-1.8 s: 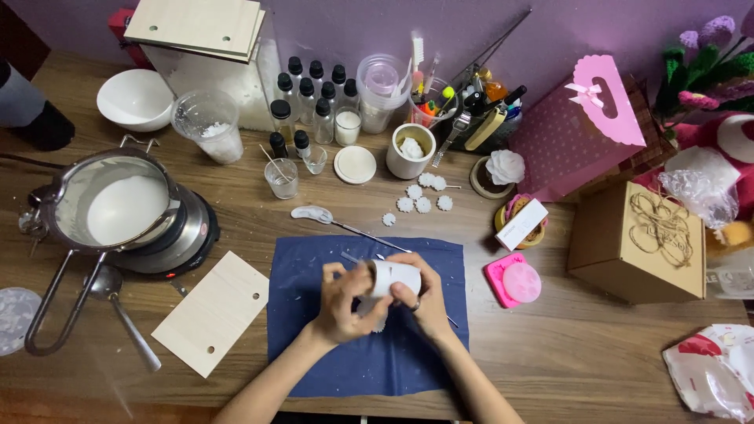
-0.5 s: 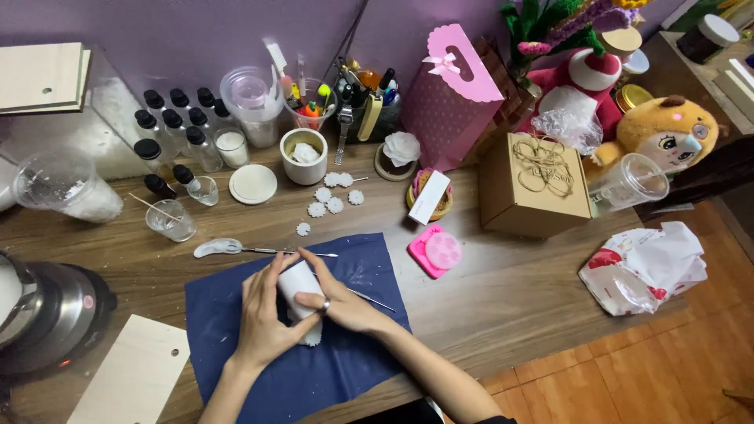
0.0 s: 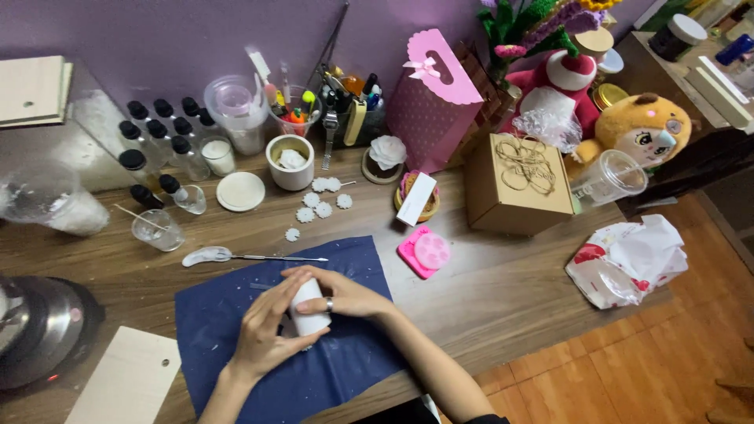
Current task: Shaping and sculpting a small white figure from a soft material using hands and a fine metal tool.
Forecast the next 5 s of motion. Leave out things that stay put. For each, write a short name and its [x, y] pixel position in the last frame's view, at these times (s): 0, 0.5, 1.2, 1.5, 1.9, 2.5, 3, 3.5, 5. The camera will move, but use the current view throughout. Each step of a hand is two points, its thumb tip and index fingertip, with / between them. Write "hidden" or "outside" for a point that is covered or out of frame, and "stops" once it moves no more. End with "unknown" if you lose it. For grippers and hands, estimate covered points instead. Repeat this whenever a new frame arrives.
white tape roll: [309, 306] [363, 179] [343, 162] [349, 159] stops
stack of small white wax flowers: [333, 186] [333, 186] [333, 186] [333, 186] [337, 188] [327, 186] [325, 187] [324, 188] [309, 198]
left hand: [327, 330]/[300, 282] [316, 319]/[290, 281] [304, 310]/[298, 280] [302, 306]/[306, 287] [304, 307]/[310, 289] [314, 316]/[323, 295] stops
right hand: [298, 308]/[282, 276] [357, 179]/[375, 156] [347, 151]/[354, 137] [342, 211]/[341, 194] [337, 195]/[334, 176] [334, 193]/[328, 178] [326, 198]/[321, 180] [327, 199]/[317, 182] [314, 209]/[304, 195]

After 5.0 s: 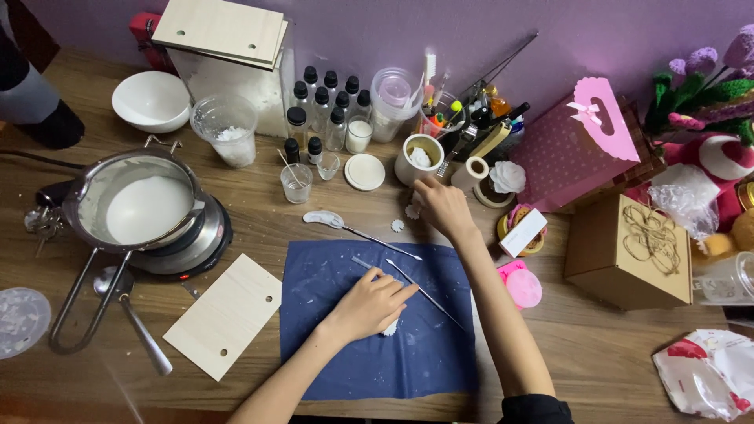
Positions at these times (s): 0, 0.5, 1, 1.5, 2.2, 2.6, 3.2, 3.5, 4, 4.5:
stack of small white wax flowers: [413, 210] [413, 210] [408, 213] [405, 220] [389, 192] [372, 170] [370, 167] [365, 168] [396, 225] [434, 299]
stack of small white wax flowers: [421, 196] [423, 196] hidden hidden hidden hidden hidden hidden hidden [440, 275]
left hand: [403, 304]/[418, 286] [407, 306]/[418, 286] [405, 305]/[418, 286] [405, 305]/[418, 285] [406, 307]/[415, 288] [404, 311]/[413, 290] [403, 309]/[411, 291] [401, 311]/[414, 290] [388, 277]/[391, 257] [429, 315]/[428, 287]
right hand: [422, 208]/[419, 192] [425, 208]/[422, 192] [409, 219]/[404, 205] [404, 231]/[398, 218] [388, 205]/[384, 193] [375, 183]/[369, 170] [372, 185]/[363, 147] [366, 175]/[362, 165] [396, 243]/[396, 223] [437, 288]/[430, 266]

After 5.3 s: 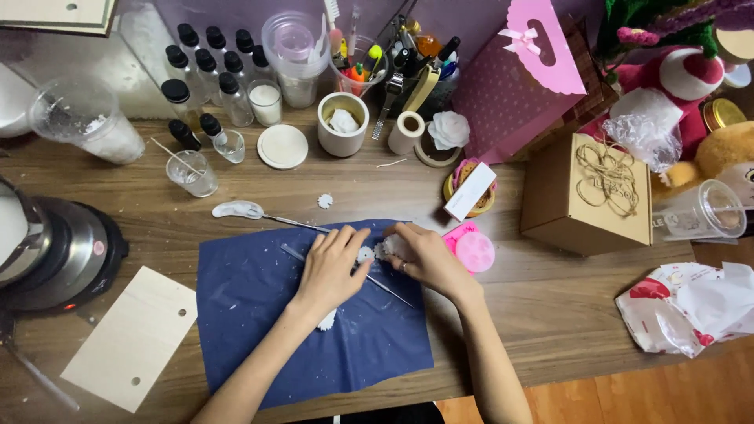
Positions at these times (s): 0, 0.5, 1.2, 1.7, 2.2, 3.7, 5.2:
stack of small white wax flowers: [365, 254] [370, 252] [370, 250] [367, 251] [366, 252] [337, 200] [335, 168]
stack of small white wax flowers: [390, 247] [386, 251] [390, 249] [389, 250] [395, 249] [387, 250] [355, 185]
left hand: [368, 260]/[368, 235] [368, 262]/[365, 248] [372, 262]/[367, 244] [369, 262]/[365, 241] [369, 264]/[366, 241] [340, 212]/[336, 193] [341, 173]/[347, 163]
right hand: [391, 262]/[385, 236] [377, 268]/[370, 245] [380, 266]/[375, 241] [377, 266]/[374, 241] [382, 266]/[377, 238] [388, 269]/[385, 244] [340, 204]/[336, 161]

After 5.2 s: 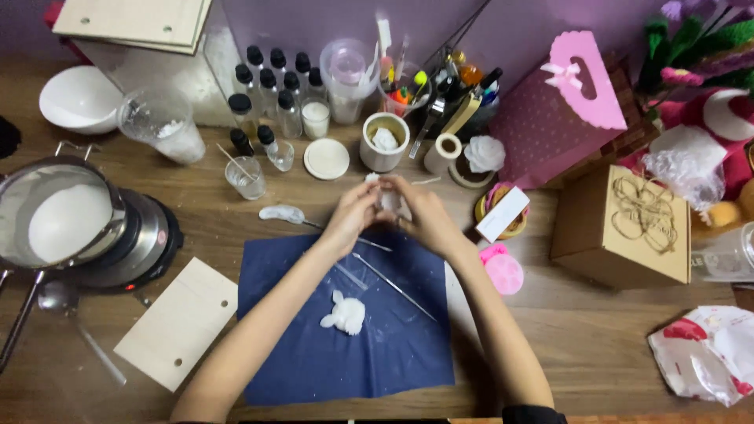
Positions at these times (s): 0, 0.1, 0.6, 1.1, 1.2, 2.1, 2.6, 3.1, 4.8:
stack of small white wax flowers: [392, 201] [397, 192] [396, 182] stops
clear plastic strip: [351, 277] [351, 277] [351, 277] [351, 277] [351, 277] [351, 277] [351, 277] [351, 277] [340, 259]
left hand: [379, 189]/[385, 180] [379, 188]/[387, 178] [380, 188]/[371, 169] [380, 195]/[375, 170] [379, 194]/[373, 173] stops
right hand: [378, 218]/[379, 177] [385, 205]/[390, 175] [396, 195]/[399, 168] [391, 197]/[394, 174] [390, 196]/[393, 175] [387, 196]/[390, 174] [392, 200]/[392, 183] [368, 228]/[376, 212] [364, 283]/[372, 280]

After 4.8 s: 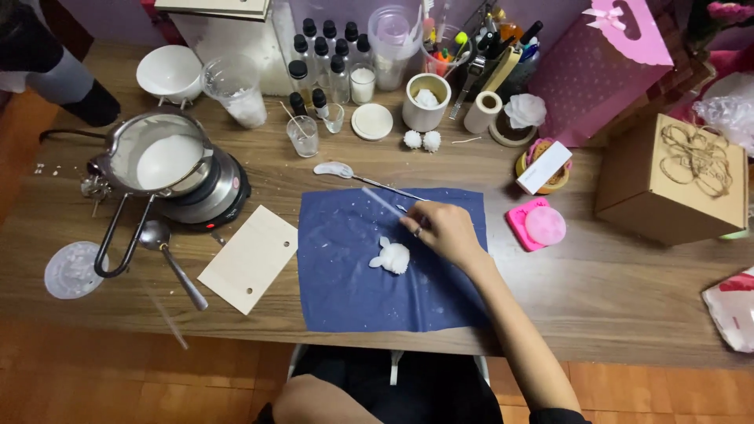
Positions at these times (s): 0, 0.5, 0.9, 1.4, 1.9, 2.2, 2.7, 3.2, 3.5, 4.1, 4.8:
clear plastic strip: [384, 204] [405, 203] [402, 199] [413, 205] [415, 205] [421, 202] [421, 204] [414, 201] [415, 203] [401, 214] [404, 224]
right hand: [407, 223]/[413, 221] [404, 210]/[408, 207] [410, 215]/[415, 210] [406, 213]/[409, 216] [410, 210]/[410, 216] [415, 208]/[413, 213] [427, 203]/[427, 202] [422, 200]/[424, 198] [422, 200]/[422, 204] [397, 218]/[398, 216] [406, 225]/[407, 239]

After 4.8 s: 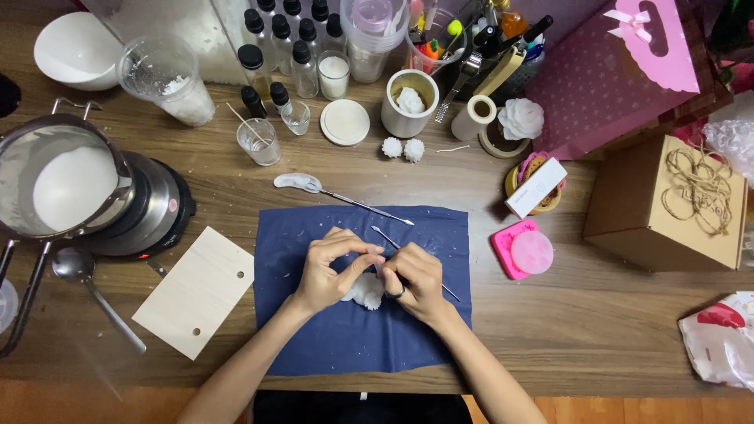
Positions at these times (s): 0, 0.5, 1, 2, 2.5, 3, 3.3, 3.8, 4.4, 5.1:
clear plastic strip: [381, 264] [386, 260] [386, 266] [378, 274] [371, 251] [376, 258] [384, 266] [397, 250] [72, 356] hidden
left hand: [379, 253]/[379, 256] [384, 255]/[381, 262] [385, 263]/[389, 262] [374, 260]/[379, 268] [350, 244]/[374, 233] [381, 255]/[374, 260] [374, 263]/[376, 261] [378, 292]/[376, 281] [38, 391]/[73, 354] [128, 335]/[118, 309]
right hand: [383, 268]/[383, 279] [385, 258]/[391, 268] [385, 266]/[387, 271] [379, 280]/[379, 278] [372, 259]/[375, 257] [378, 262]/[381, 259] [379, 268]/[380, 272] [391, 271]/[383, 261] [382, 273]/[385, 276] [416, 260]/[418, 255]

